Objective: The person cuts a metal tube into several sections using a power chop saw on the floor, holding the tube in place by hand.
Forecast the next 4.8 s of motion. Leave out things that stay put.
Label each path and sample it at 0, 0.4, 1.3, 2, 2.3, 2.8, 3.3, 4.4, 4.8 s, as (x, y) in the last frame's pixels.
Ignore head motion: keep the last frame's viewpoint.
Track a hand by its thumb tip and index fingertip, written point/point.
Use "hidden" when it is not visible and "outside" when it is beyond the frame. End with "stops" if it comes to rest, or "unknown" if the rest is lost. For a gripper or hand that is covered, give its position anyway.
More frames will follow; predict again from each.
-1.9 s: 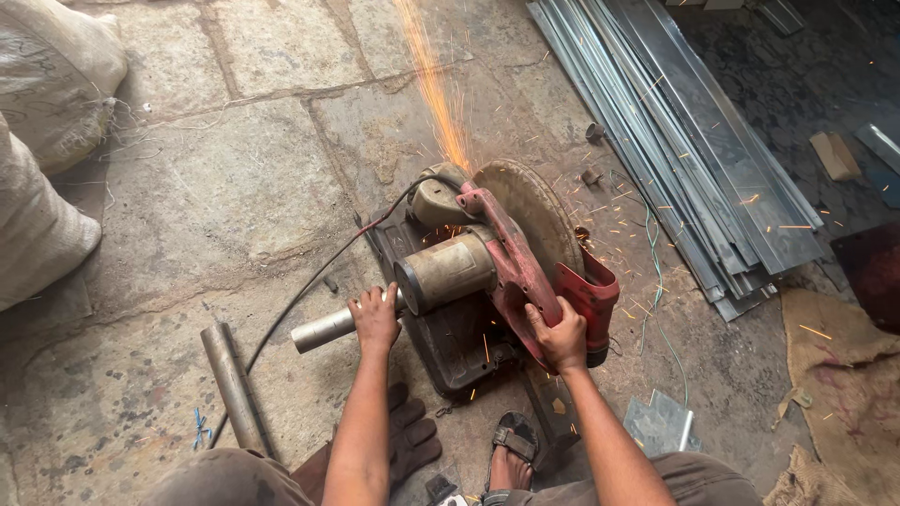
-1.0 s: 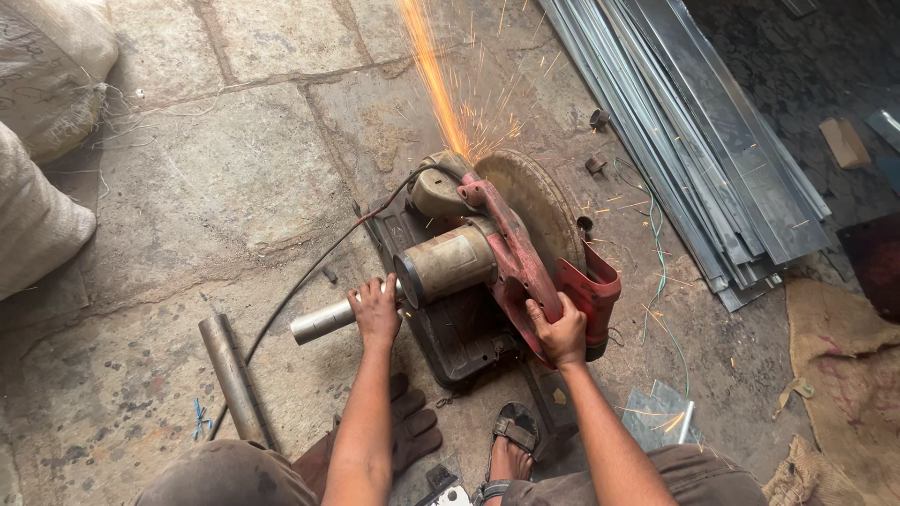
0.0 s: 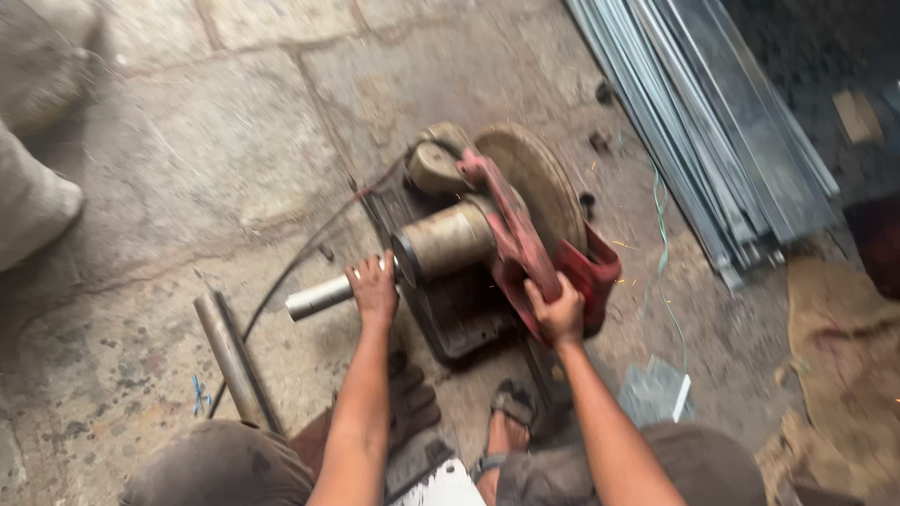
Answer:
shiny metal tube: (333, 292) (409, 269) (488, 240) (426, 251) (421, 248) (410, 249) (424, 238) (420, 237) (404, 251)
red-handled chop saw: (501, 229) (510, 196) (516, 137) (511, 137) (505, 146) (524, 177) (529, 176) (526, 180) (523, 194)
left hand: (385, 285)/(387, 257) (386, 284)/(391, 258) (485, 257)/(487, 224) (406, 279)/(398, 235) (387, 285)/(374, 256) (392, 282)/(380, 250) (402, 270)/(388, 239) (395, 272)/(380, 243) (385, 268)/(379, 247)
right hand: (527, 285)/(545, 281) (536, 213)/(553, 212) (532, 127)/(543, 136) (535, 131)/(545, 139) (535, 148)/(550, 152) (563, 202)/(566, 209) (576, 198)/(576, 209) (567, 202)/(570, 214) (553, 223)/(562, 229)

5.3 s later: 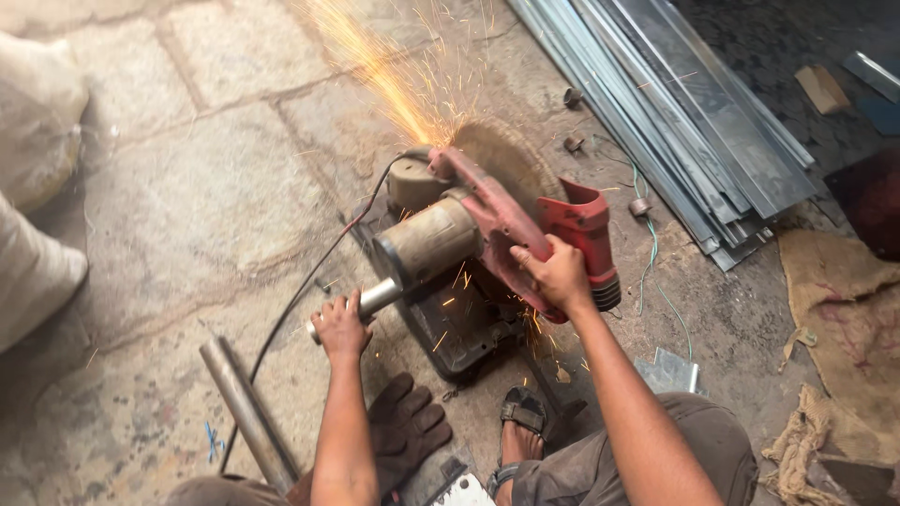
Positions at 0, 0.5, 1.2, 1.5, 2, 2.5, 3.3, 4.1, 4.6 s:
red-handled chop saw: (485, 221) (483, 224) (488, 233) (486, 235) (487, 238) stops
left hand: (373, 323)/(356, 292) (370, 327)/(355, 293) (361, 331)/(354, 298) (368, 331)/(355, 299) (368, 330)/(356, 299) (367, 331)/(356, 297) (367, 338)/(353, 298) (361, 341)/(350, 299) (358, 340)/(348, 298)
right hand: (514, 251)/(529, 252) (514, 256)/(541, 243) (516, 263)/(540, 252) (516, 266)/(537, 257) (517, 272)/(537, 263) (517, 275)/(535, 269) (516, 281)/(533, 276) (515, 285)/(530, 285) (516, 286)/(531, 287)

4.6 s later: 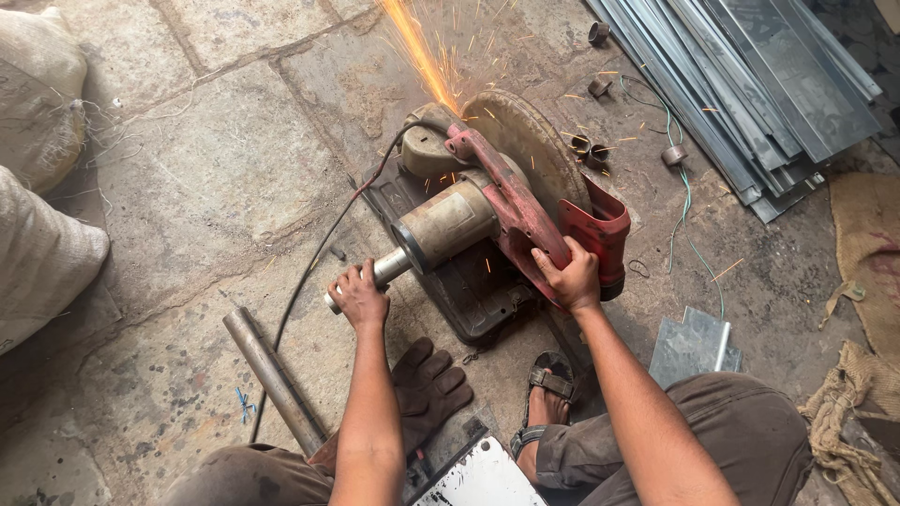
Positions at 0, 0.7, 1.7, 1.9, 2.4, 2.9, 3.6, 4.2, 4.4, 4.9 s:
shiny metal tube: (391, 264) (388, 264) (431, 240) (465, 238) (429, 238) (419, 234) (441, 224) (429, 224) (413, 238) (406, 245)
red-handled chop saw: (502, 205) (501, 207) (482, 126) (467, 130) (473, 140) (498, 161) (516, 157) (506, 161) (493, 173) (497, 177)
left hand: (378, 300)/(366, 260) (374, 300)/(364, 260) (391, 281)/(384, 250) (425, 273)/(418, 241) (399, 273)/(392, 243) (413, 261)/(396, 235) (423, 245)/(415, 230) (421, 249)/(405, 228) (410, 257)/(393, 233) (407, 264)/(391, 238)
right hand: (534, 249)/(551, 249) (532, 251)/(548, 249) (498, 111)/(517, 124) (485, 116)/(502, 130) (508, 143)/(522, 150) (543, 187)/(551, 188) (562, 179)/(565, 183) (547, 185)/(554, 191) (530, 202)/(541, 207) (525, 205)/(539, 208)

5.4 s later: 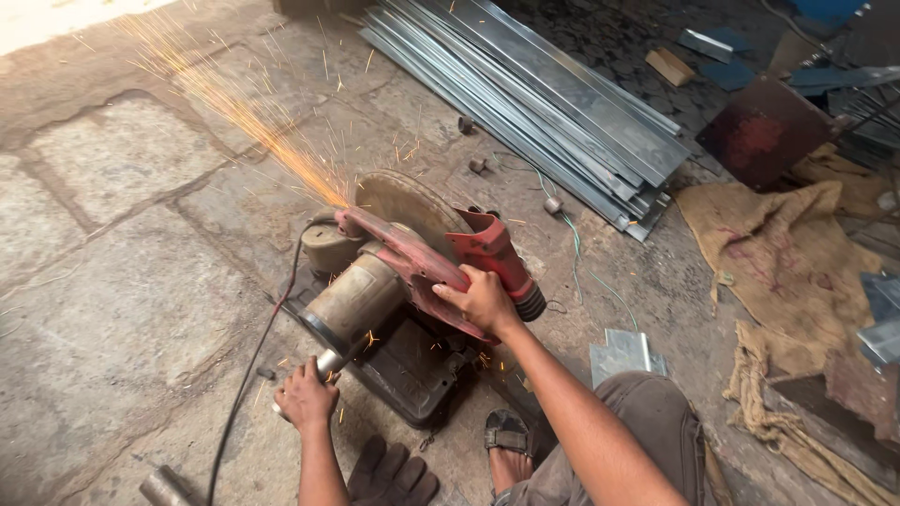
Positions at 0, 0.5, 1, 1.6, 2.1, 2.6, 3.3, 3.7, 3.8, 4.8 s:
red-handled chop saw: (409, 274) (405, 274) (391, 279) (395, 281) (393, 285) (398, 284) stops
left hand: (333, 378)/(312, 357) (327, 381)/(306, 358) (323, 385)/(295, 369) (327, 383)/(300, 366) (328, 383)/(300, 366) (325, 388)/(297, 366) (326, 391)/(298, 368) (328, 391)/(301, 367) (328, 391)/(301, 367) (321, 402)/(299, 367)
right hand: (437, 288)/(458, 276) (436, 291)/(456, 278) (428, 300)/(442, 295) (435, 305)/(446, 304) (433, 309)/(445, 309) (434, 314)/(449, 306) (436, 319)/(451, 320) stops

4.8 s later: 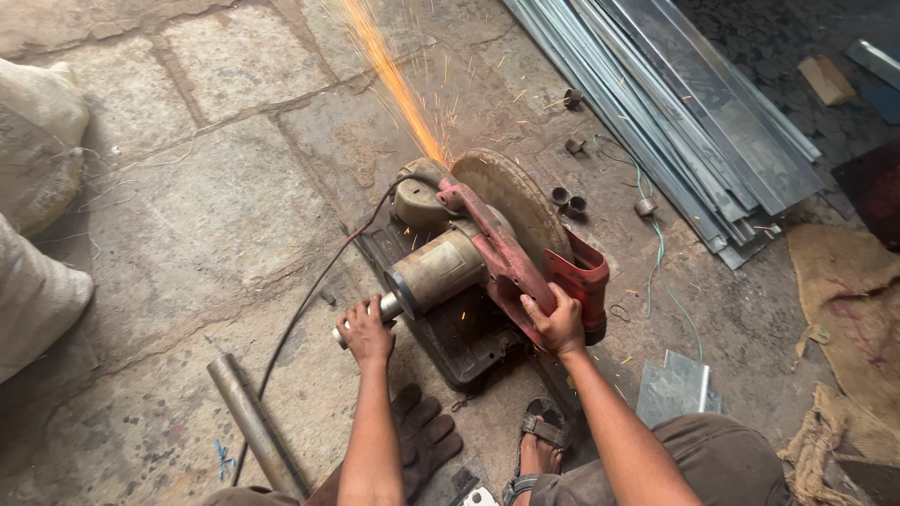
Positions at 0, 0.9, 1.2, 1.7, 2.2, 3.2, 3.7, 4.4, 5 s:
shiny metal tube: (390, 305) (394, 305) (420, 290) (447, 275) (440, 276) (440, 268) (425, 275) (403, 297) (404, 299)
red-handled chop saw: (491, 253) (490, 233) (477, 180) (467, 179) (486, 204) (504, 217) (499, 219) (501, 236) (508, 239)
left hand: (386, 334)/(374, 297) (383, 333)/(378, 298) (391, 333)/(381, 297) (427, 313)/(415, 276) (420, 307)/(404, 281) (437, 290)/(419, 266) (428, 295)/(409, 272) (394, 323)/(387, 289) (401, 329)/(390, 290)
right hand: (522, 297)/(536, 295) (519, 254)/(538, 246) (491, 165)/(511, 174) (484, 160)/(500, 172) (522, 211)/(532, 212) (550, 239)/(553, 241) (540, 247)/(549, 247) (531, 268)/(546, 259) (532, 265)/(560, 244)

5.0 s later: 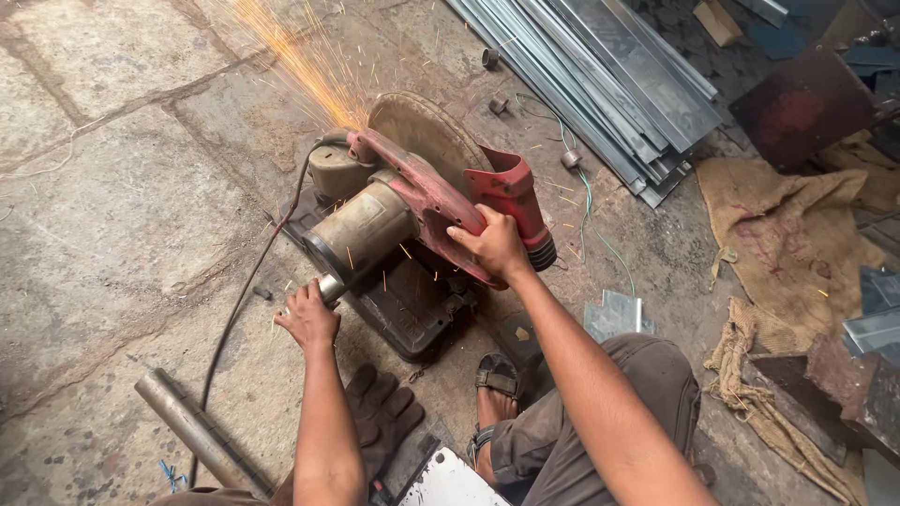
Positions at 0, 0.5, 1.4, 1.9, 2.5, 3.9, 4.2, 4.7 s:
right hand: (449, 230)/(476, 204) (452, 236)/(478, 211) (454, 242)/(475, 221) (456, 246)/(476, 226) (459, 250)/(470, 239) (456, 256)/(471, 246) (453, 255)/(466, 248) (452, 255)/(464, 248)

